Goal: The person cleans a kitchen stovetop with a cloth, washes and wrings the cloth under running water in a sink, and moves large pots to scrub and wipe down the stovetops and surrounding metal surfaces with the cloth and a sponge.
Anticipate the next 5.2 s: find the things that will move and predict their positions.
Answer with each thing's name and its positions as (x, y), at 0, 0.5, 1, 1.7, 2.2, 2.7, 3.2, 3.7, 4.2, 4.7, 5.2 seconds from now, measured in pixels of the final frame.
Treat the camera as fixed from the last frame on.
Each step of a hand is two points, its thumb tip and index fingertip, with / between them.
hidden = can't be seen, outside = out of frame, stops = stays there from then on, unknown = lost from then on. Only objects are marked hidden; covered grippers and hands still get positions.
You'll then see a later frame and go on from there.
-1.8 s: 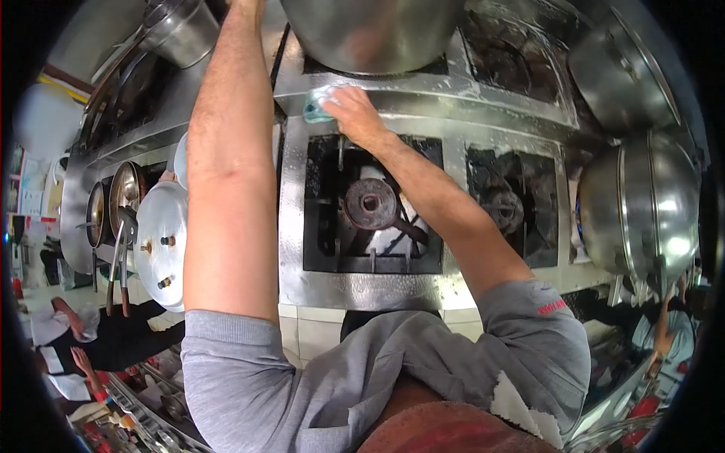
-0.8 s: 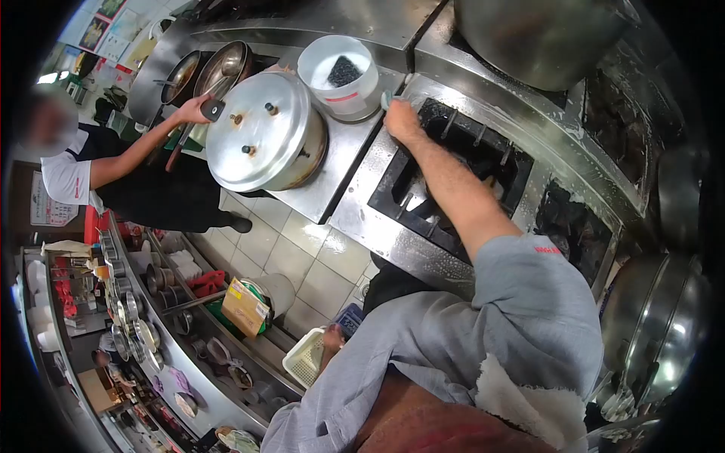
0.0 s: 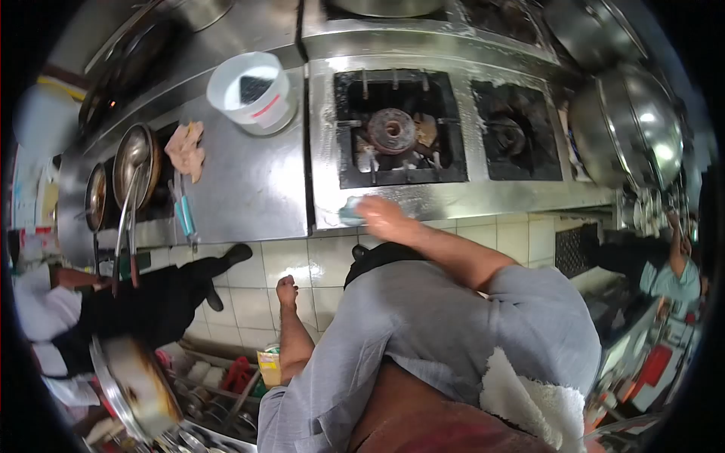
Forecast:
blue-green scouring sponge: (352, 211) (461, 103) (434, 63) (441, 73) (441, 73) hidden hidden hidden hidden hidden hidden
beige cloth: (186, 149) (186, 149) (186, 149) (178, 155) (190, 125) (177, 142) (83, 150) (61, 329) (91, 340) (72, 299) (57, 253)
left hand: (290, 271)/(291, 275) (317, 270)/(317, 272) (337, 312)/(338, 315) (270, 339)/(271, 341) (281, 345)/(288, 347) (235, 328)/(240, 330) (216, 362)/(221, 361) (121, 360)/(123, 354) (89, 349)/(85, 333) (64, 307)/(65, 300) (50, 255)/(53, 250)
right hand: (369, 215)/(361, 208) (468, 110)/(466, 101) (433, 68)/(431, 53) (177, 162)/(173, 148) (190, 111)/(186, 113) (155, 116)/(153, 115) (58, 160)/(55, 144) (51, 330)/(46, 325) (83, 341)/(83, 340) (65, 285)/(66, 285) (60, 214)/(62, 215)

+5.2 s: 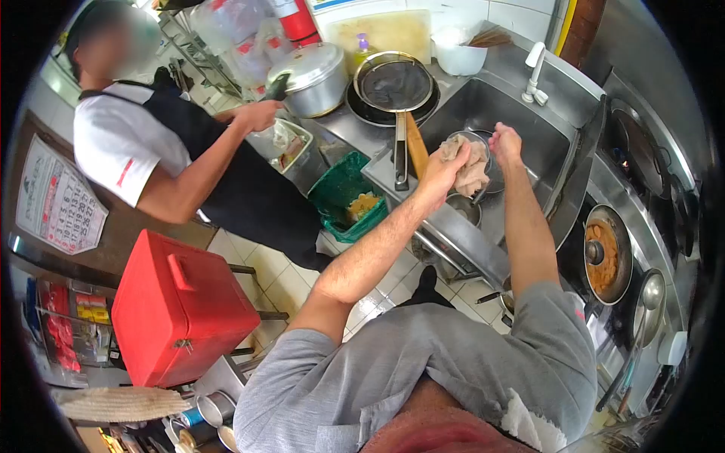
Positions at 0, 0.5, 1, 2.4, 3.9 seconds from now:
beige cloth: (468, 164) (487, 121) (509, 105) (515, 120) (505, 130)
left hand: (467, 142)/(471, 145) (504, 104)/(499, 106) (525, 91)/(516, 89) (519, 96)/(513, 95) (516, 118)/(513, 114)
right hand: (498, 118)/(496, 123) (533, 81)/(533, 87) (539, 94)/(538, 98) (524, 112)/(520, 109) (496, 120)/(502, 115)

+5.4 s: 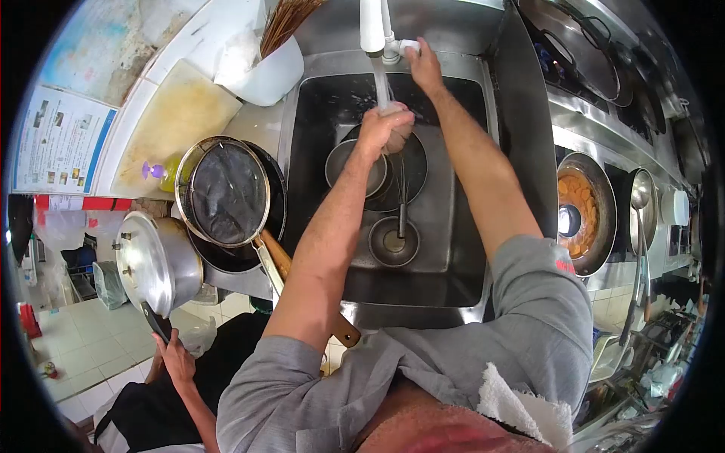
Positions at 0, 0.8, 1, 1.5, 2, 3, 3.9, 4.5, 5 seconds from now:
beige cloth: (395, 128) (397, 225) (403, 242) (459, 384) (571, 395) (637, 362) (679, 267) (689, 257) (691, 262)
left hand: (408, 109)/(405, 104) (411, 195)/(407, 187) (416, 215)/(411, 202) (452, 377)/(455, 357) (568, 400)/(568, 394) (635, 374)/(635, 373) (674, 270)/(674, 264) (670, 260)/(670, 256) (668, 257)/(667, 253)
right hand: (405, 44)/(420, 35) (383, 236)/(384, 226) (390, 258)/(403, 241) (477, 396)/(489, 371) (573, 397)/(580, 388) (636, 362)/(640, 355) (675, 272)/(678, 266) (688, 257)/(689, 255) (688, 257)/(690, 255)

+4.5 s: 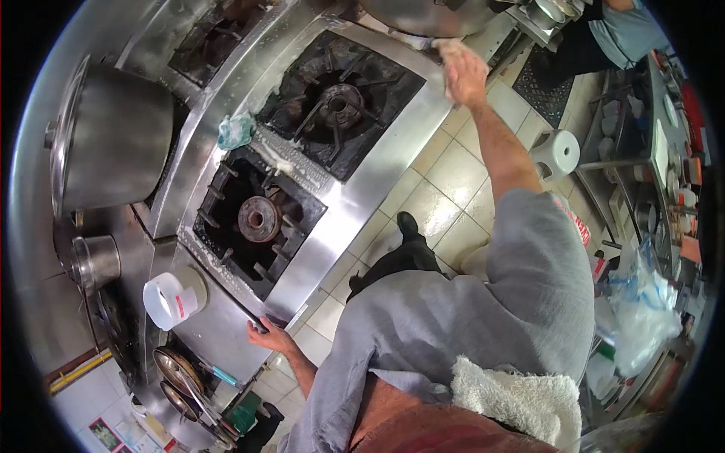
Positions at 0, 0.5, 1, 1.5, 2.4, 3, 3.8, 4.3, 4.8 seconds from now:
beige cloth: (457, 59) (471, 59) (508, 25) (506, 22) (292, 291) (490, 43) (427, 142) (505, 40) (509, 37)
left hand: (262, 315)/(248, 319) (261, 308)/(247, 317) (275, 288)/(261, 300) (278, 280)/(265, 292) (294, 365)/(286, 365) (295, 282)/(280, 302) (298, 268)/(277, 288) (290, 277)/(271, 285) (297, 276)/(281, 287)
right hand: (449, 66)/(453, 53) (444, 74)/(447, 56) (489, 24)/(490, 15) (485, 31)/(487, 20) (304, 313)/(286, 307) (482, 44)/(499, 40) (424, 142)/(423, 133) (506, 38)/(503, 35) (508, 32)/(508, 27)

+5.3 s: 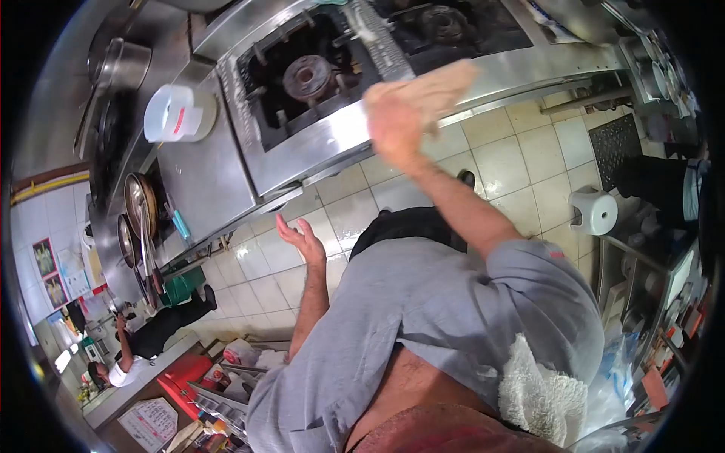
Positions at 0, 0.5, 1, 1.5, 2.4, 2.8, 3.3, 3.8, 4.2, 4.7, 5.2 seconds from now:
beige cloth: (425, 94) (296, 155) (559, 73) (590, 97) (536, 92) (542, 94) (553, 90) (452, 119) (409, 134) (424, 137) (310, 183)
left hand: (300, 216)/(278, 213) (269, 234)/(246, 230) (409, 131)/(384, 98) (473, 108)/(471, 71) (480, 107)/(473, 69) (480, 105)/(475, 69) (483, 103)/(477, 66) (374, 165)/(358, 130) (299, 202)/(281, 175) (289, 260)/(279, 247) (288, 262)/(279, 250)
right hand: (374, 118)/(378, 107) (293, 184)/(289, 169) (552, 61)/(567, 59) (603, 103)/(602, 91) (537, 95)/(541, 90) (528, 92)/(542, 86) (540, 89)/(553, 88) (445, 124)/(453, 117) (420, 131)/(424, 121) (392, 139)/(411, 129) (307, 184)/(308, 173)

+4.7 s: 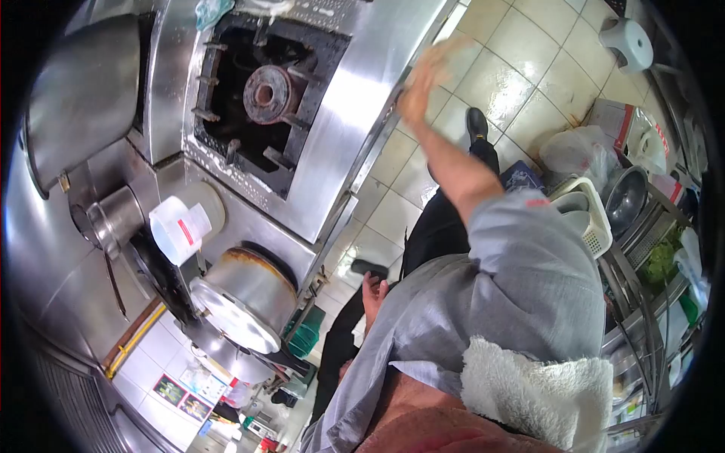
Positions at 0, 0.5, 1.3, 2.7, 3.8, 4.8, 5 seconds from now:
blue-green scouring sponge: (212, 10) (212, 10) (212, 10) (212, 10) (212, 10) (213, 6) outside
beige cloth: (436, 62) (356, 191) (323, 157) (313, 268) (256, 227) (151, 7) outside
aluminium pressure cooker with black handle: (244, 298) (244, 298) (237, 312) (455, 446) hidden hidden hidden
left hand: (385, 278)/(368, 269) (385, 278)/(370, 270) (290, 359)/(272, 362) (464, 419)/(464, 421) (368, 354)/(368, 353) (185, 34)/(163, 36) (217, 6)/(196, 2)
right hand: (405, 88)/(416, 64) (353, 195)/(347, 182) (315, 169)/(295, 152) (317, 276)/(303, 272) (237, 213)/(219, 206) (158, 12)/(143, 9) outside

